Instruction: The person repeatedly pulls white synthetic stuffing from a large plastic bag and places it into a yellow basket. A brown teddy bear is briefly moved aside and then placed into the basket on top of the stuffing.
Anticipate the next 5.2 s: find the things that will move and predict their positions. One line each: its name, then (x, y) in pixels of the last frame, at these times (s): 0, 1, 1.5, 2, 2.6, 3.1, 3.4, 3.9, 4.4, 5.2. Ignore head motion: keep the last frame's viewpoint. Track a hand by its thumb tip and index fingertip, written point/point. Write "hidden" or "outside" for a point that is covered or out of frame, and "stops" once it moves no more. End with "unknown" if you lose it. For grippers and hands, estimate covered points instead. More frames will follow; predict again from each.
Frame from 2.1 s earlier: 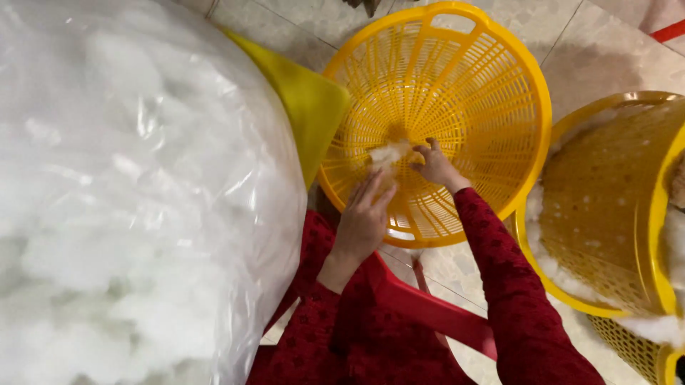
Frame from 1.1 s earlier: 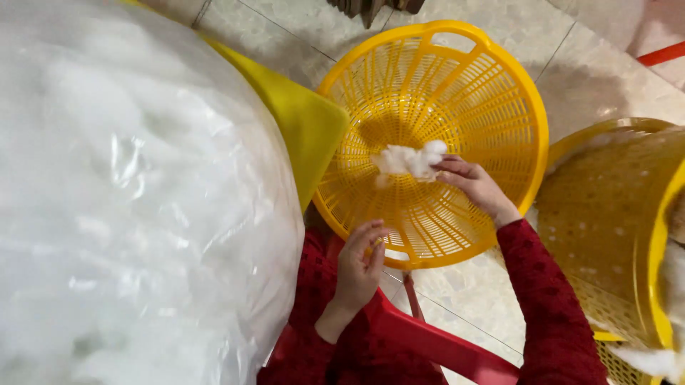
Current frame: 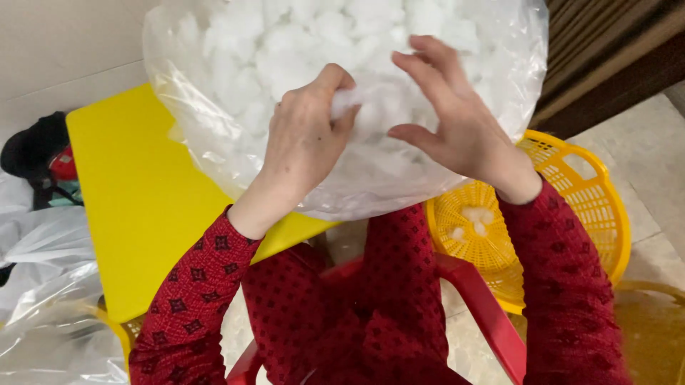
clump of white stuffing: (364, 104) (323, 126) hidden hidden hidden hidden hidden hidden hidden hidden
clump of white stuffing: (477, 217) (477, 217) (477, 217) (477, 217) (477, 217) (477, 217) (477, 219) (485, 235) (538, 241) hidden
left hand: (355, 101)/(349, 78) (308, 156)/(301, 104) (267, 135)/(302, 61) (487, 259)/(512, 250) (503, 250)/(509, 237) (500, 238)/(503, 228) (502, 227)/(503, 219) (484, 217)/(480, 207) (520, 239)/(542, 223) (307, 127)/(289, 78)
right hand: (405, 112)/(410, 82) (357, 154)/(333, 102) (405, 134)/(375, 55) (552, 222)/(577, 184) (449, 250)/(460, 236) (457, 244)/(461, 240) (466, 238)/(465, 234) (477, 251)/(475, 250) (546, 265)/(545, 261) (346, 106)/(340, 49)

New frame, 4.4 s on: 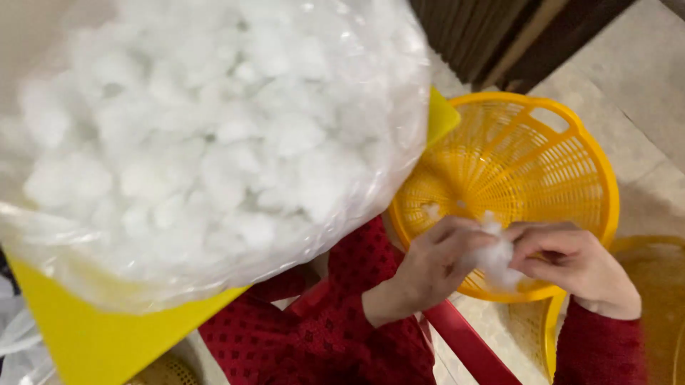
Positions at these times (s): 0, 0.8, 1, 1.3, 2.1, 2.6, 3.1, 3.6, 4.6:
yellow plastic basket: (503, 192) (503, 192) (503, 192) (503, 192) (503, 192) (503, 192) (503, 192) (503, 192) (521, 176)
small tuft of white stuffing: (430, 212) (430, 212) (430, 212) (430, 212) (443, 214) (465, 223) hidden hidden hidden
left hand: (475, 258)/(492, 239) (209, 193)/(171, 145) (178, 229)/(145, 156) (316, 314)/(301, 334) (458, 233)/(465, 223) (473, 241)/(481, 218) (341, 299)/(321, 279) (343, 381)/(329, 381) (480, 301)/(495, 290)
right hand: (519, 266)/(516, 262) (246, 156)/(219, 93) (305, 195)/(286, 120) (510, 247)/(484, 195) (433, 217)/(443, 205) (474, 223)/(468, 220) (337, 181)/(333, 153) (381, 234)/(368, 209) (431, 237)/(430, 211)

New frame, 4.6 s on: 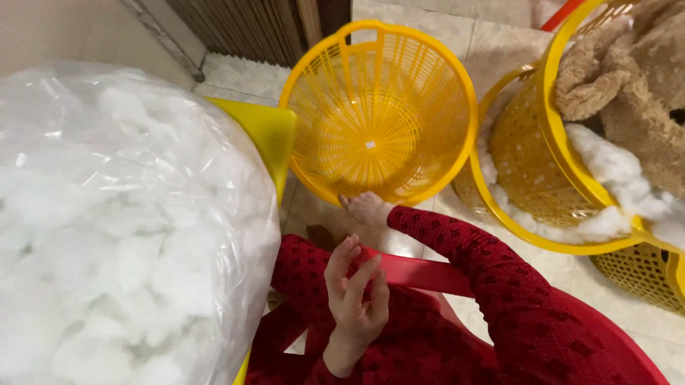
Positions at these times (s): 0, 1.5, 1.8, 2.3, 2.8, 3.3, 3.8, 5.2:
yellow plastic basket: (377, 115) (362, 106) stops
brown teddy bear: (637, 86) (637, 86) (637, 86) (664, 122) (616, 110) (617, 107) (510, 54) (334, 80)
large yellow basket of stuffing: (621, 128) (599, 167) (599, 165) (629, 159) stops
left hand: (379, 272)/(377, 258) (404, 257)/(403, 239) (433, 241)/(433, 219) (588, 184)/(583, 95) (540, 165)/(546, 83) (480, 126)/(459, 86) (349, 75)/(333, 64) (297, 93)/(263, 70)
right hand: (357, 214)/(341, 194) (502, 218)/(504, 187) (491, 236)/(499, 204) (638, 141)/outside (603, 155)/(660, 70) (622, 109)/(672, 12) (524, 129)/(532, 60) unknown

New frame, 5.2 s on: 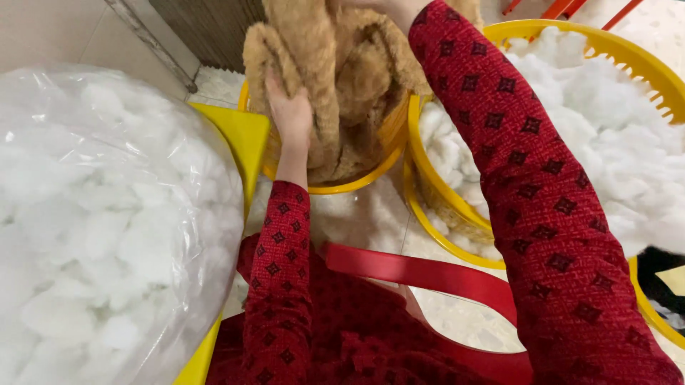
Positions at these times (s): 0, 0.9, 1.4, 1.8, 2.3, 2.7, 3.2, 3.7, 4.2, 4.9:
brown teddy bear: (337, 80) (363, 112) (363, 112) (363, 112) (363, 112) hidden hidden hidden hidden hidden
large yellow basket of stuffing: (557, 139) (596, 149) (614, 132) (557, 126) (388, 59) (372, 67) (365, 46) (383, 55) stops
yellow basket of stuffing: (455, 233) (455, 233) (455, 233) (455, 233) (455, 233) (455, 233) (526, 163) (579, 126) (581, 124) (606, 130)
left hand: (301, 89)/(272, 68) (475, 173)/(442, 150) (479, 151)/(452, 117) (432, 101)/(405, 81) (330, 102)/(292, 75) (363, 150)/(365, 122) (348, 140)/(349, 135) (362, 133)/(365, 126) (362, 135)/(368, 125) (365, 140)/(370, 131)

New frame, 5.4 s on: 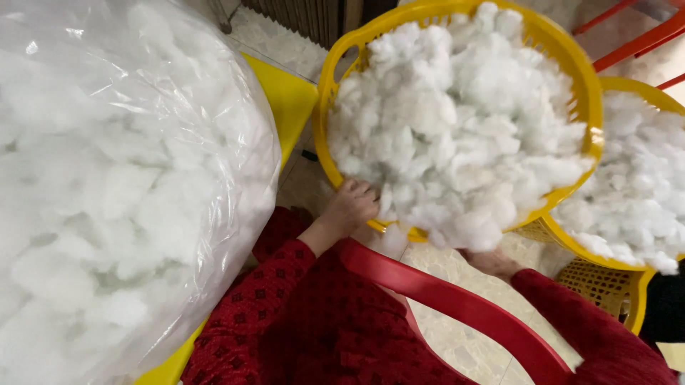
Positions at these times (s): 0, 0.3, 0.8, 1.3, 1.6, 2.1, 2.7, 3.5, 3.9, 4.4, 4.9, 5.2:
large yellow basket of stuffing: (458, 123) (440, 149) (421, 150) stops
wad of white stuffing: hidden hidden hidden (426, 175) (426, 175) (438, 158) (344, 272) outside outside outside outside hidden
left hand: (373, 208)/(373, 206) (365, 223)/(363, 221) (364, 247)/(374, 214) (378, 202)/(382, 201) (374, 203)/(379, 194) (381, 191)/(372, 181) (320, 279)/(315, 253) outside outside outside (102, 290)/outside (35, 339)/outside
right hand: (468, 229)/(466, 213) (572, 207)/(567, 194) (451, 290)/(444, 243) (434, 206)/(431, 190) (445, 236)/(441, 195) (458, 171)/(458, 145) (384, 242)/(373, 209) (84, 304)/(19, 292) (113, 339)/(74, 342) (46, 319)/outside (117, 274)/(88, 225) (66, 258)/outside

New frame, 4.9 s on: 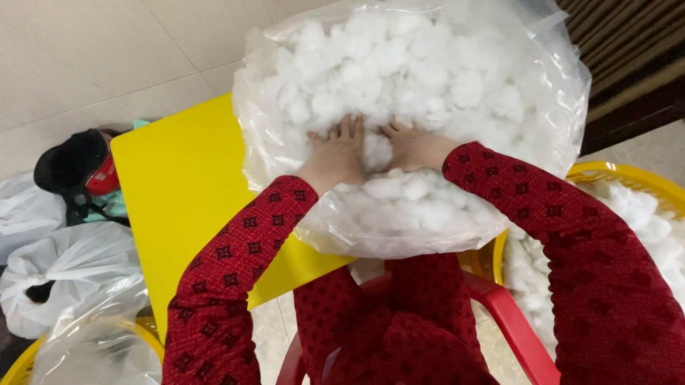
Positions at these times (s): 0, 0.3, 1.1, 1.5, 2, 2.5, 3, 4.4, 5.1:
wad of white stuffing: hidden hidden hidden hidden hidden (616, 285) (638, 251) hidden hidden
left hand: (371, 182)/(358, 111) (353, 179)/(367, 95) (413, 156)/(417, 139) (425, 150)/(464, 115) (533, 329)/(567, 307) (512, 272)/(522, 268) (618, 259)/(633, 237) (514, 221)/(535, 204) (559, 261)/(567, 243)
right hand: (380, 180)/(380, 138) (435, 151)/(404, 110) (522, 106)/(523, 73) (475, 186)/(487, 160) (610, 279)/(618, 251) (633, 309)/(631, 296) (640, 262)/(646, 250) (626, 196)/(631, 176) (612, 293)/(605, 278)

